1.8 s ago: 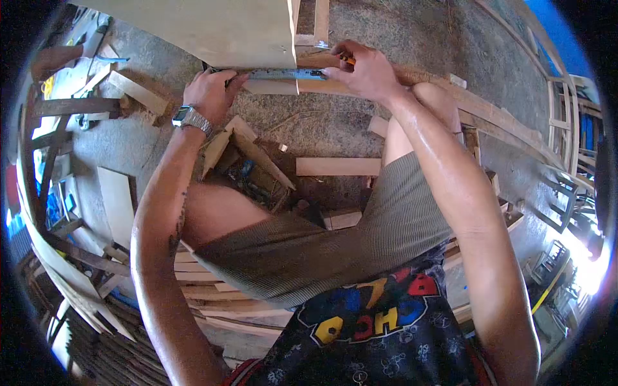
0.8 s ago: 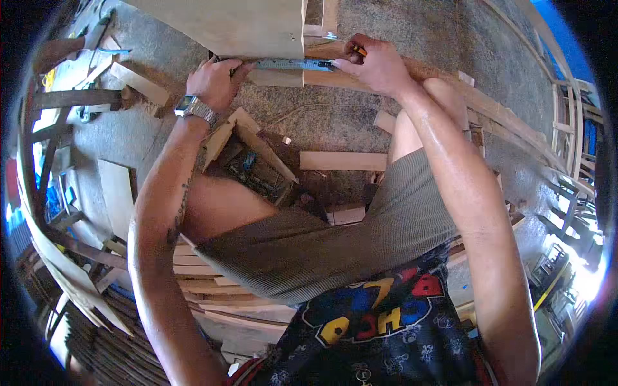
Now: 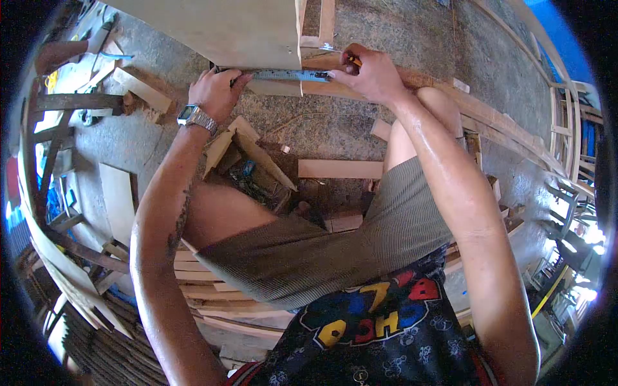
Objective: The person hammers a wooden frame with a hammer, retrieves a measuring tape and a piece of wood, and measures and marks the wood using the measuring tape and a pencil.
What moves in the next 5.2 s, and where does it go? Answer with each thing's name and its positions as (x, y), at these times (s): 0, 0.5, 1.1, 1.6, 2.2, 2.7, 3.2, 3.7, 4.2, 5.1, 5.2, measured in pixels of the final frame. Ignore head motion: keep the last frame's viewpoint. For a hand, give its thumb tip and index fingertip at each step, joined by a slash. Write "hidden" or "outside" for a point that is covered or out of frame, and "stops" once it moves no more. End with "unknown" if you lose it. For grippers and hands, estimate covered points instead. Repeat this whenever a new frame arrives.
yellow and black tape measure: (279, 75) (278, 70) (402, 165) hidden hidden hidden hidden (582, 179) (575, 177) stops
yellow pencil: (355, 62) (352, 58) hidden hidden hidden hidden hidden (583, 198) (573, 186) (573, 196) (573, 192)
left hand: (247, 79)/(237, 79) (243, 76)/(233, 79) (352, 195)/(343, 202) unknown

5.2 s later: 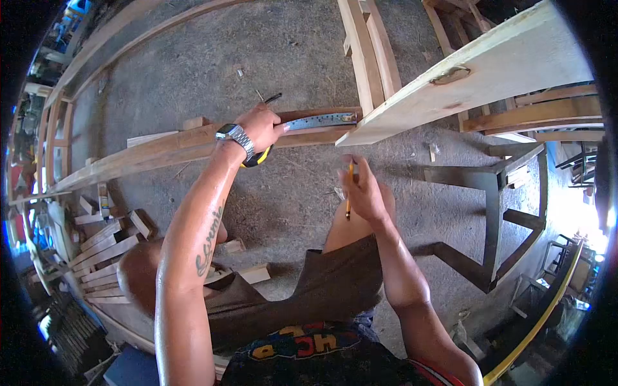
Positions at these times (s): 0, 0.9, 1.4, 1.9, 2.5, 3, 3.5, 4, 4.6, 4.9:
yellow and black tape measure: (299, 124) (299, 126) (297, 126) (298, 125) (313, 122) (315, 121) (318, 122) (304, 125) stops
yellow pencil: (349, 189) (321, 80) (330, 112) (355, 156) (353, 146) stops
right hand: (347, 169)/(346, 164) (321, 95)/(325, 94) (325, 104)/(326, 99) (349, 150)/(351, 146) (347, 139)/(349, 135) stops

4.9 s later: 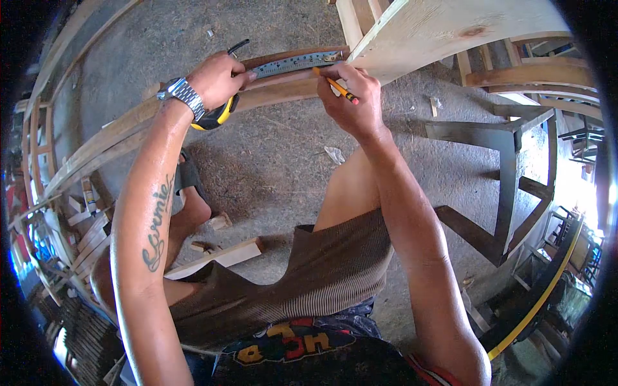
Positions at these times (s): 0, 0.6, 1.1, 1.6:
yellow and black tape measure: (268, 69) (217, 93) stops
left hand: (252, 74)/(241, 79) (235, 49)/(231, 64) (238, 50)/(232, 68) (245, 49)/(233, 66)

